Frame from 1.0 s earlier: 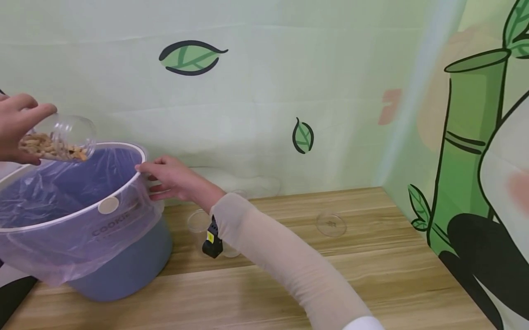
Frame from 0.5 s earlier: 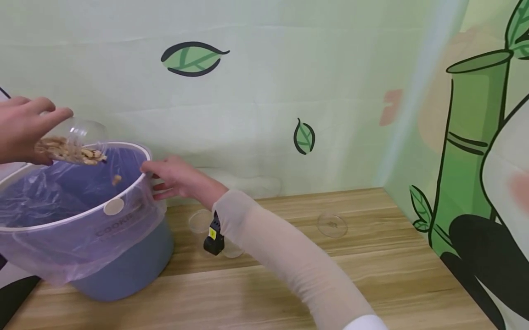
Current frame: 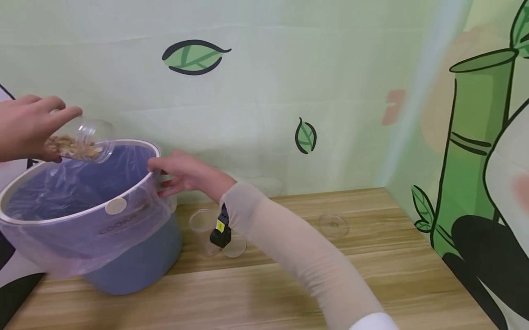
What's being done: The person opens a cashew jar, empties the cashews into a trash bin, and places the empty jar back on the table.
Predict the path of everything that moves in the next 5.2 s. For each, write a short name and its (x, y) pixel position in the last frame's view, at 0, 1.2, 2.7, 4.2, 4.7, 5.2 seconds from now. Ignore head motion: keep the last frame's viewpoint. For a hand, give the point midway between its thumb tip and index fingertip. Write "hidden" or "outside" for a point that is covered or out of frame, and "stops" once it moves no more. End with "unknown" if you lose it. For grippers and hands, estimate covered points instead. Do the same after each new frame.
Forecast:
clear plastic jar: (79, 140) (90, 142) (92, 143) (93, 144) (99, 133) (102, 122)
cashews: (71, 148) (100, 153) (102, 151) hidden hidden hidden
left hand: (82, 143) (91, 141) (94, 142) (100, 141) (98, 137) (105, 132)
right hand: (159, 170) (161, 170) (160, 172) (159, 173) (159, 173) (169, 166)

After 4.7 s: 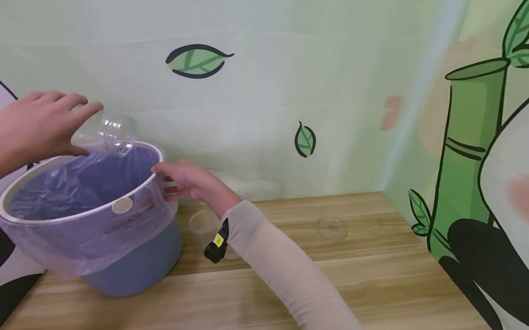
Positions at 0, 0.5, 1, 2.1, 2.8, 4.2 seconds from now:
clear plastic jar: (103, 134) (106, 122) (107, 116) (183, 143) (241, 196) hidden
left hand: (102, 138) (108, 133) (118, 130) (189, 151) (242, 197) unknown
right hand: (161, 174) (171, 167) (202, 158) (265, 166) (290, 195) unknown

